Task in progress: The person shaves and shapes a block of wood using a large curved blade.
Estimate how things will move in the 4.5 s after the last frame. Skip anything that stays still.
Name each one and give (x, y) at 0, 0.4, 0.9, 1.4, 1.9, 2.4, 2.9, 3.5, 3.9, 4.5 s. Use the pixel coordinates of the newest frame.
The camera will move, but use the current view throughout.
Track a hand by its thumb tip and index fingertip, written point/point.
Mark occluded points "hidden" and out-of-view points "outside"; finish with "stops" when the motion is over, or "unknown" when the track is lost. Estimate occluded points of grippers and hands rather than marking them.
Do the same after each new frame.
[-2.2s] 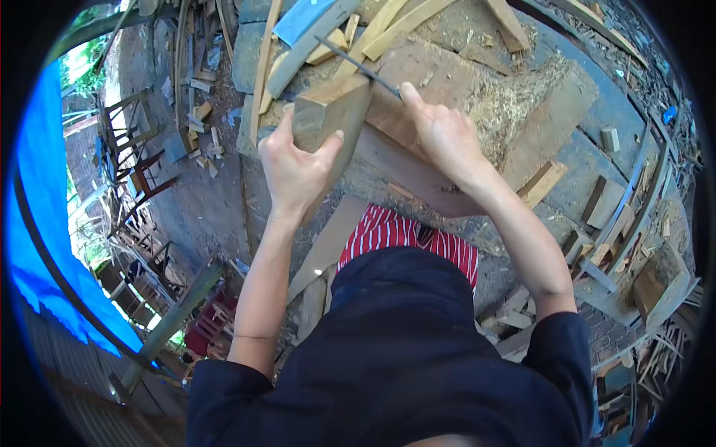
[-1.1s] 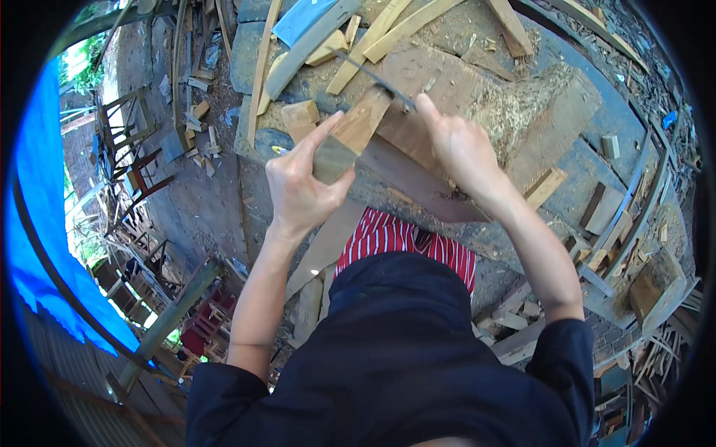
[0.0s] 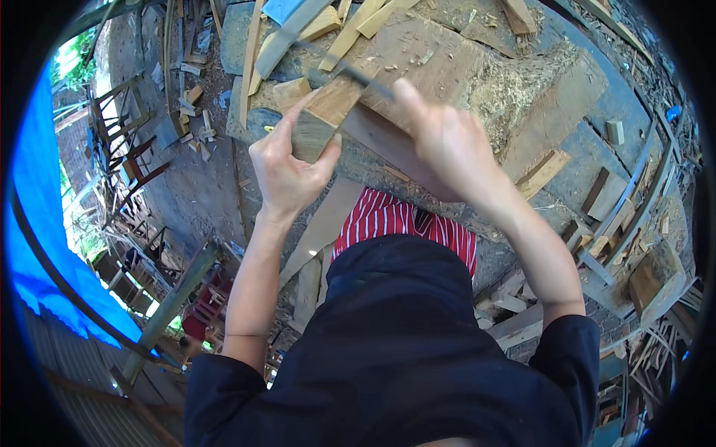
thick wooden block: (324, 117) (345, 111) (341, 112) (328, 117) (342, 118) (323, 171) (342, 213) (339, 216) (335, 222) (322, 238)
large curved blade with long handle: (380, 89) (403, 72) (398, 70) (375, 84) (407, 80) (472, 82) (484, 114) stops
left hand: (329, 139)/(316, 94) (340, 138)/(333, 90) (337, 140)/(327, 91) (331, 144)/(319, 93) (340, 143)/(328, 98) (297, 200)/(287, 158) (290, 215)/(299, 145) (290, 207)/(306, 137) (290, 208)/(310, 139) (281, 217)/(295, 153)
right hand: (419, 119)/(409, 95) (431, 98)/(424, 80) (428, 96)/(420, 80) (420, 118)/(405, 91) (444, 111)/(431, 86) (482, 107)/(487, 77) (433, 184)/(386, 176) (400, 202)/(395, 201) (378, 239)/(388, 232) (356, 265)/(353, 242)

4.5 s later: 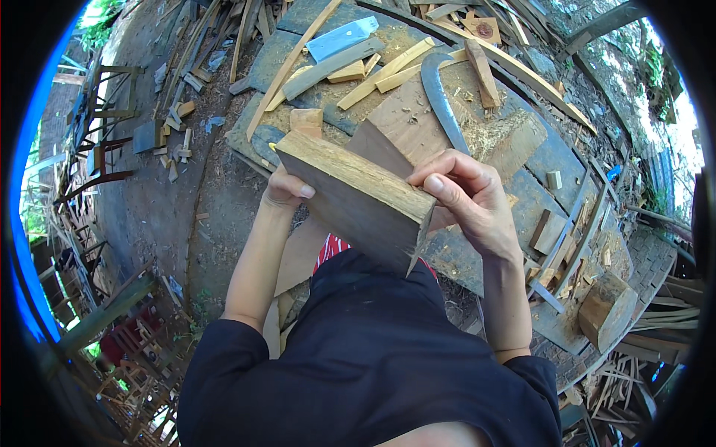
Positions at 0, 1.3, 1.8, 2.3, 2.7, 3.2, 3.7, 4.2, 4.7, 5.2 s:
thick wooden block: (356, 201) (382, 129) (368, 134) (378, 139) (379, 116) (388, 106) stops
large curved blade with long handle: (459, 143) (459, 143) (459, 143) (459, 143) (451, 133) (457, 126) (422, 109) (414, 111) (430, 107) (421, 110)
left hand: (299, 197)/(328, 147) (396, 143)/(372, 101) (372, 134)/(361, 105) (384, 143)/(376, 100) (372, 136)/(362, 103) (389, 118)/(370, 98) (394, 119)/(377, 105) (388, 121)/(372, 104) (384, 123)/(370, 107) (388, 123)/(377, 100)
right hand: (426, 177)/(412, 176) (354, 181)/(389, 134) (365, 181)/(378, 140) (384, 184)/(386, 151) (445, 158)/(456, 131) (459, 155)/(462, 130) (428, 153)/(424, 128) (422, 157)/(418, 136) (439, 148)/(433, 124) (434, 151)/(427, 124)

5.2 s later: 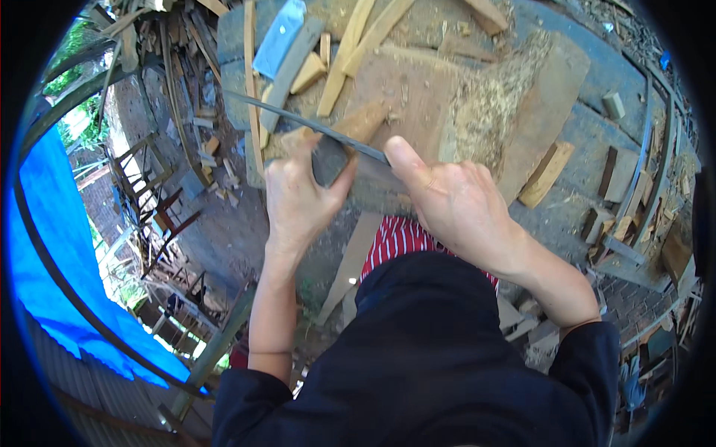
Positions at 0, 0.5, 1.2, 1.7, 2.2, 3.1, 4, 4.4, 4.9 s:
thick wooden block: (345, 143) (347, 150) (341, 150) (346, 143) (339, 150) (347, 157) (327, 157) stops
large curved blade with long handle: (367, 151) (387, 123) (376, 135) (390, 117) (378, 137) (393, 116) (384, 134) (381, 123) (384, 128)
left hand: (351, 162)/(326, 138) (352, 163)/(331, 139) (347, 168)/(326, 141) (353, 155)/(327, 134) (349, 161)/(322, 142) (344, 154)/(317, 137) (334, 121)/(310, 110) stops
right hand: (419, 178)/(395, 144) (430, 159)/(415, 126) (422, 171)/(404, 149) (424, 149)/(414, 123) (417, 173)/(397, 141) (417, 149)/(405, 118) (413, 175)/(405, 139) (410, 160)/(401, 125) (408, 164)/(407, 138)

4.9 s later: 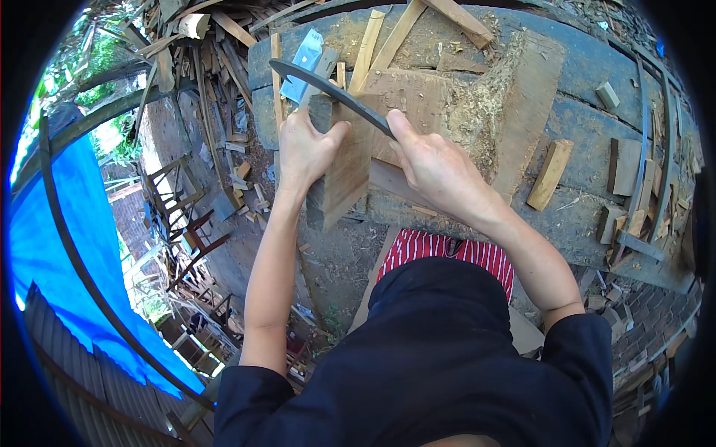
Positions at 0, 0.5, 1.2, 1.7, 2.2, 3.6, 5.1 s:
thick wooden block: (341, 160) (343, 159) (339, 160) (343, 144) (339, 139) (344, 133) (343, 136)
large curved blade with long handle: (376, 121) (372, 120) (371, 110) (388, 111) (375, 98) (372, 102) (376, 96)
left hand: (345, 125)/(327, 118) (344, 125)/(326, 118) (344, 127)/(332, 114) (359, 127)/(343, 111) (351, 127)/(340, 108) (357, 134)/(347, 110) (355, 129)/(342, 108)
right hand: (404, 154)/(401, 133) (406, 152)/(397, 127) (409, 134)/(400, 119) (418, 132)/(415, 119) (405, 125)/(398, 111) (413, 125)/(406, 113) (407, 106)/(397, 97)

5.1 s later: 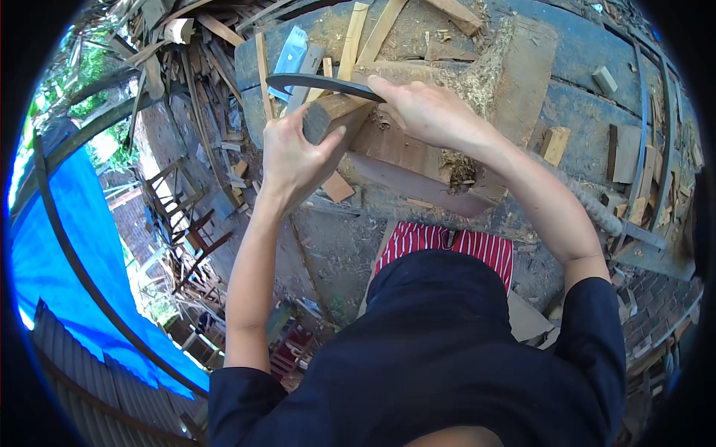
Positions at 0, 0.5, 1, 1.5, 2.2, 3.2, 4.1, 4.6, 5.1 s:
thick wooden block: (332, 134) (344, 123) (336, 128) (336, 143) (346, 142) (337, 150) stops
large curved blade with long handle: (365, 92) (384, 85) (372, 88) (377, 95) (389, 94) (375, 104) (371, 107) (389, 101) (397, 109)
left hand: (343, 127)/(330, 106) (343, 123)/(328, 103) (346, 125)/(328, 101) (351, 114)/(332, 103) stops
right hand: (396, 100)/(386, 91) (410, 96)/(394, 84) (408, 102)/(399, 96) (410, 119)/(408, 109) (404, 121)/(403, 107) (399, 124)/(397, 110) (396, 130)/(398, 114) (403, 127)/(406, 113) (416, 135)/(412, 114)

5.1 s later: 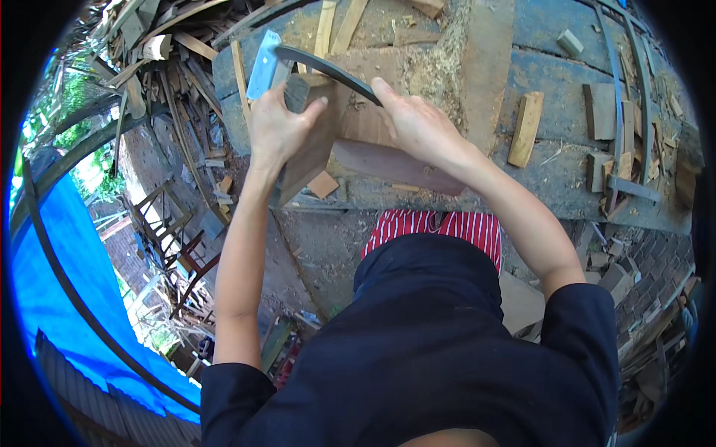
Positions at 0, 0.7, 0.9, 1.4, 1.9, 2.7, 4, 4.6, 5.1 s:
thick wooden block: (310, 136) (312, 135) (309, 139) (310, 141) (316, 134) (320, 124) (318, 139) (323, 138) (334, 129)
large curved blade with long handle: (364, 89) (371, 89) (359, 92) (341, 94) (348, 78) (373, 87) (396, 128) stops
left hand: (322, 104)/(305, 89) (321, 100)/(305, 88) (317, 103)/(301, 91) (319, 104)/(299, 95) (323, 100)/(305, 90) (322, 143)/(306, 115) (296, 146)/(284, 121) (273, 140)/(281, 120) (295, 129)/(295, 95)
right hand: (384, 111)/(379, 93) (391, 109)/(385, 93) (384, 110)/(379, 97) (364, 109)/(362, 92) (360, 99)/(359, 84) (406, 104)/(388, 84) (354, 148)/(364, 127) (372, 161)/(363, 130) (360, 190)/(361, 150)

